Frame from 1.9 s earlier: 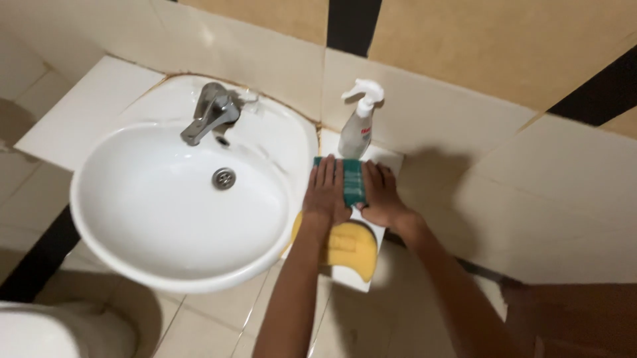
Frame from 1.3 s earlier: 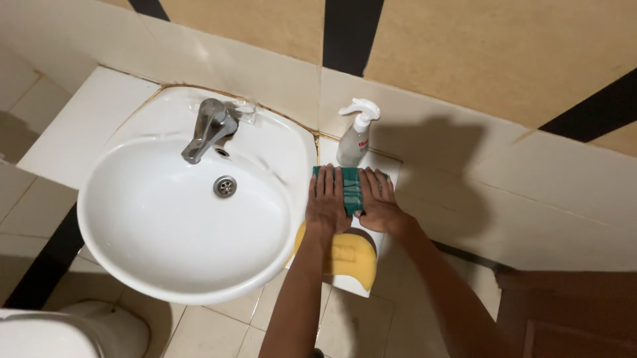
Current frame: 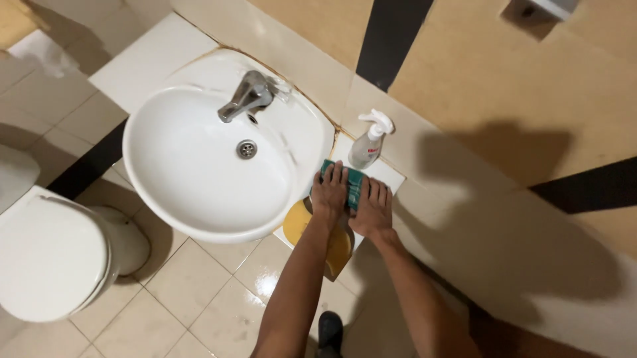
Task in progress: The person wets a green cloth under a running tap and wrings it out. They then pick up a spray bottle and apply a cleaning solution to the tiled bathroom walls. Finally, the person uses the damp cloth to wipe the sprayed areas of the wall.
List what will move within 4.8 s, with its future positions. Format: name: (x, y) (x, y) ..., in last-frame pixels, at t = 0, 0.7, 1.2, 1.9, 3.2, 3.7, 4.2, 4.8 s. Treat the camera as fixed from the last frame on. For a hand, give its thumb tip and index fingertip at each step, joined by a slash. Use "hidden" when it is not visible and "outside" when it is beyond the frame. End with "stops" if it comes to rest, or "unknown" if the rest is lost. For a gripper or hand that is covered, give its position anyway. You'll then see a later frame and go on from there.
green plaid cloth: (353, 187) (274, 183) outside hidden hidden hidden hidden hidden
left hand: (347, 203)/(345, 168) (251, 196)/(262, 164) outside unknown
right hand: (353, 216)/(367, 177) (315, 199)/(296, 158) outside unknown

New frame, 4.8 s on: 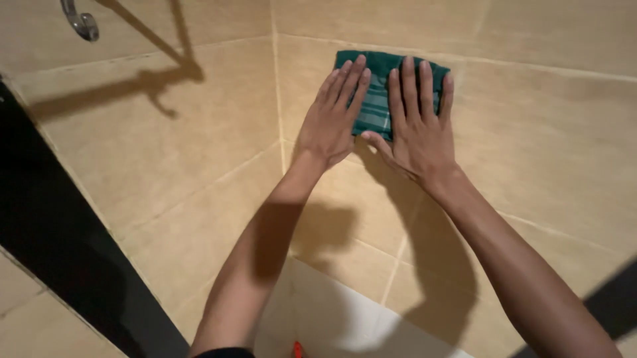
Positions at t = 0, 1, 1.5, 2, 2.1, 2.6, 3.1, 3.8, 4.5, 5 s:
green plaid cloth: (386, 93) (308, 85) (316, 142) (407, 131) (412, 119) (336, 75) (316, 136) (585, 111) (549, 204) (454, 160)
left hand: (355, 122)/(365, 68) (295, 109)/(286, 65) (306, 160)/(298, 126) (387, 154)/(387, 107) (387, 144)/(392, 92) (322, 101)/(318, 49) (312, 168)/(298, 123) (533, 151)/(561, 78) (493, 212)/(531, 177) (415, 177)/(431, 136)
right hand: (362, 133)/(397, 72) (294, 112)/(307, 64) (312, 171)/(316, 127) (391, 164)/(414, 115) (394, 151)/(419, 100) (320, 112)/(336, 56) (322, 174)/(314, 121) (572, 157)/(605, 88) (545, 246)/(567, 194) (454, 201)/(467, 144)

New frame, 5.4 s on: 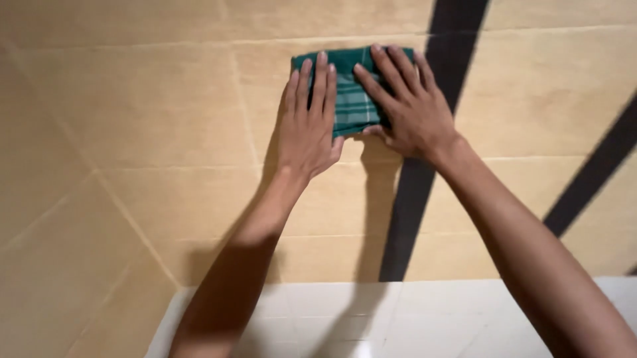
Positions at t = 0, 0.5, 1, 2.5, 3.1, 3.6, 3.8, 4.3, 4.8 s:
green plaid cloth: (352, 91) (483, 83) (439, 135) (297, 137) (292, 148) (331, 120) (383, 117) (397, 146) (308, 130)
left hand: (341, 131)/(329, 66) (463, 124)/(472, 55) (410, 171)/(425, 115) (286, 153)/(278, 124) (286, 166)/(278, 132) (327, 150)/(318, 104) (382, 147)/(382, 100) (370, 153)/(398, 132) (288, 145)/(301, 116)
right hand: (361, 133)/(358, 66) (480, 124)/(495, 58) (441, 172)/(452, 117) (297, 159)/(295, 117) (297, 174)/(294, 134) (336, 148)/(332, 105) (384, 147)/(388, 101) (389, 175)/(405, 137) (309, 161)/(312, 121)

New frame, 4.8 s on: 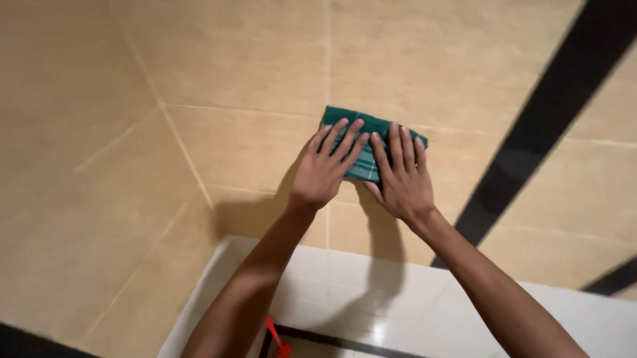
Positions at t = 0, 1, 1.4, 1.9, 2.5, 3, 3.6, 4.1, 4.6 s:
green plaid cloth: (369, 145) (280, 163) (281, 179) (410, 178) (475, 214) (363, 201) (282, 184) (332, 198) (373, 210)
left hand: (341, 162)/(364, 130) (276, 179)/(268, 153) (289, 205)/(270, 173) (402, 211)/(404, 170) (447, 227)/(467, 207) (344, 209)/(354, 197) (274, 203)/(279, 184) (331, 220)/(327, 196) (378, 236)/(368, 207)
right hand: (363, 181)/(376, 135) (297, 194)/(277, 150) (303, 193)/(274, 166) (437, 198)/(413, 165) (480, 242)/(481, 206) (376, 221)/(368, 195) (300, 208)/(284, 184) (354, 213)/(331, 191) (403, 220)/(373, 202)

